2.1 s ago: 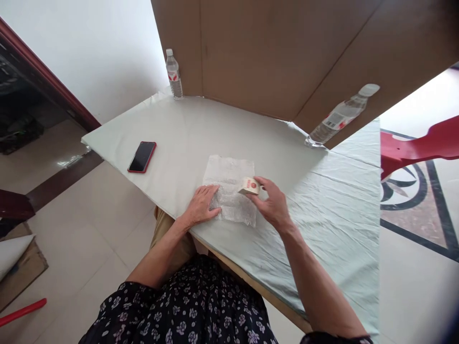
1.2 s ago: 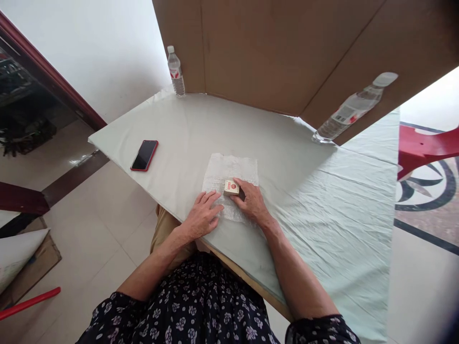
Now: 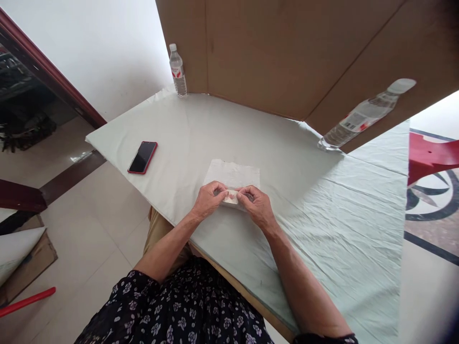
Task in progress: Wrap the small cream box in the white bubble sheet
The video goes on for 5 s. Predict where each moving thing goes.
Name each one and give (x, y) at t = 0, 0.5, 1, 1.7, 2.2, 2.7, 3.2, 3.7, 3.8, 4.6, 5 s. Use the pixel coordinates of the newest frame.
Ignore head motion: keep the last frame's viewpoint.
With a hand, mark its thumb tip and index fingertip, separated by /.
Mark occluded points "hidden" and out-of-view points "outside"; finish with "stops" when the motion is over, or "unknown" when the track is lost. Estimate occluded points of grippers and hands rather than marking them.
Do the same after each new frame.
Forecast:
white bubble wrap sheet: (232, 183) (231, 185) (231, 185) (231, 185) (231, 185) (236, 184) (241, 187) (240, 191) (240, 191) (233, 187) (230, 185)
left hand: (227, 192)/(225, 195) (225, 193)/(225, 196) (225, 193)/(225, 195) (204, 195)/(196, 184) (210, 194)/(207, 193) (217, 193)/(213, 194) (221, 202)/(231, 201) (226, 203)/(231, 201) (226, 205)/(230, 202) (228, 203)/(231, 202) (230, 203)/(229, 188)
right hand: (239, 194)/(239, 197) (239, 195)/(238, 197) (230, 202)/(226, 201) (225, 203)/(222, 196) (225, 202)/(222, 196) (227, 204)/(222, 191) (234, 208)/(229, 204) (255, 204)/(259, 198) (250, 202)/(259, 192) (235, 194)/(247, 179) (237, 208)/(233, 184)

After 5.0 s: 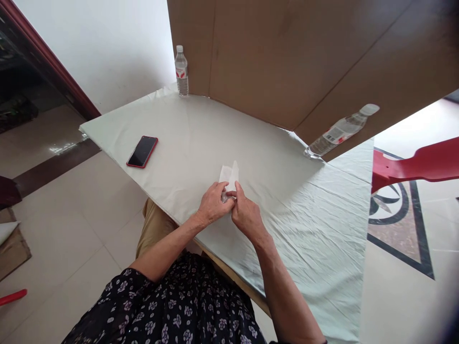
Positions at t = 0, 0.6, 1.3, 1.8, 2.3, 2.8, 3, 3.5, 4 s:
small cream box: hidden hidden hidden hidden (228, 204) (226, 206) (228, 200) (227, 194) (226, 197)
white bubble wrap sheet: (229, 183) (228, 184) (229, 184) (233, 184) (230, 204) (226, 206) (228, 199) (227, 192) (226, 195)
left hand: (229, 199)/(229, 185) (228, 200)/(234, 186) (229, 200)/(235, 192) (228, 199)/(231, 193) (228, 201)/(225, 194) (218, 206)/(227, 196) (225, 201)/(225, 195) (225, 196)/(226, 185) (224, 193)/(221, 176)
right hand: (235, 204)/(232, 182) (237, 189)/(233, 176) (228, 177)/(232, 171) (230, 177)/(231, 177) (233, 205)/(227, 202) (235, 211)/(224, 203) (235, 201)/(228, 194) (225, 197)/(231, 179) (228, 189)/(231, 178)

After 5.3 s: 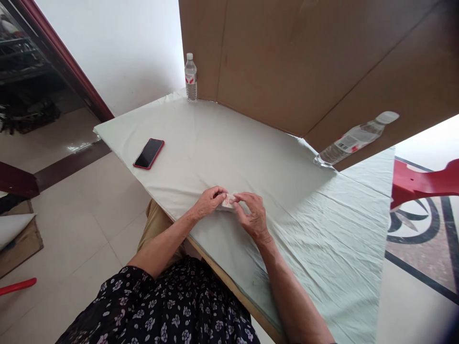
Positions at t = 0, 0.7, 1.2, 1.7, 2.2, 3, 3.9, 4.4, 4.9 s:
left hand: (226, 194)/(228, 195) (223, 192)/(229, 187) (224, 196)/(230, 187) (222, 205)/(226, 178) (211, 197)/(216, 175) (211, 198)/(211, 177) (224, 203)/(224, 180) stops
right hand: (236, 201)/(233, 195) (229, 204)/(232, 185) (227, 205)/(236, 184) (229, 207)/(238, 184) (248, 197)/(252, 182) (259, 192)/(261, 185) (237, 198)/(235, 194) (236, 192)/(233, 194) (235, 196)/(232, 195)

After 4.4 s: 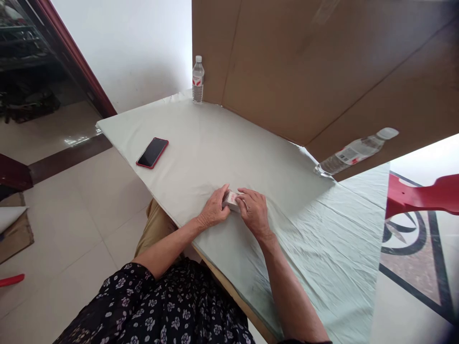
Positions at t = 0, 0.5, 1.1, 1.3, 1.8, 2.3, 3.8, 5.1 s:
white bubble wrap sheet: (232, 200) (232, 199) (232, 200) (233, 200) (237, 198) (238, 199) (245, 195) (245, 199)
left hand: (226, 207)/(229, 184) (226, 207)/(230, 185) (226, 208)/(230, 185) (232, 204)/(229, 184) (234, 210)/(230, 185) (232, 208)/(234, 191) (207, 193)/(208, 197) (224, 214)/(225, 208)
right hand: (239, 197)/(236, 199) (238, 201)/(235, 200) (241, 195)/(238, 198) (241, 192)/(238, 195) (250, 174)/(247, 176) (252, 176)/(252, 181) (265, 198)/(266, 197) (253, 205)/(244, 213)

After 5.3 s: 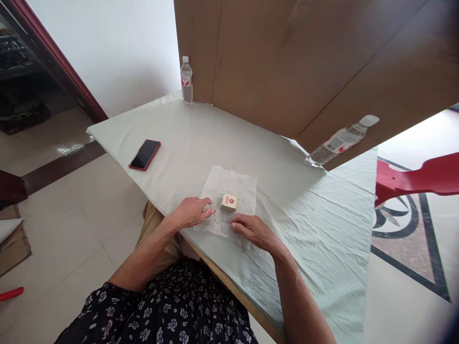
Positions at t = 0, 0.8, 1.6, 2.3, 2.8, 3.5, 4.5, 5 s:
small cream box: (229, 203) (284, 212) (283, 212) (226, 196) (224, 196) (226, 200) stops
white bubble wrap sheet: (229, 201) (227, 198) (227, 198) (227, 198) (227, 198) (227, 198) (230, 186) (230, 188)
left hand: (212, 210)/(211, 208) (219, 224)/(221, 207) (214, 212)/(217, 201) (215, 215)/(218, 194) (215, 216)/(217, 194) (214, 217)/(219, 207) (223, 194)/(222, 195) (223, 196)/(220, 196)
right hand: (234, 223)/(234, 230) (280, 210)/(285, 202) (281, 217)/(286, 203) (229, 202)/(227, 188) (230, 203)/(229, 186) (236, 209)/(232, 210) (234, 195)/(234, 197) (246, 193)/(244, 191)

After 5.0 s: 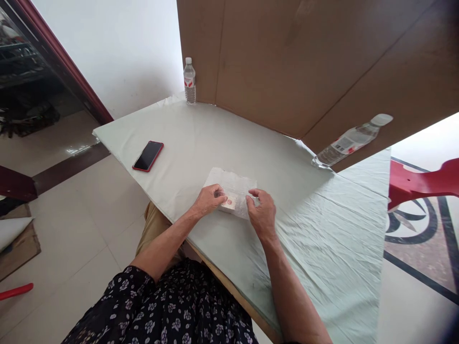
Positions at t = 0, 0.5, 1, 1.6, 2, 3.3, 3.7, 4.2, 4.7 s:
left hand: (225, 198)/(222, 198) (210, 197)/(212, 189) (206, 194)/(199, 185) (210, 195)/(205, 197) (220, 196)/(222, 195) (225, 207)/(227, 208) (224, 207)/(229, 206) (226, 204)/(225, 197) (224, 207)/(228, 197)
right hand: (248, 195)/(247, 194) (227, 204)/(222, 199) (226, 203)/(222, 200) (227, 203)/(223, 201) (225, 206)/(225, 200) (240, 201)/(250, 188) (232, 199)/(242, 186) (231, 213)/(230, 192) (242, 201)/(239, 184)

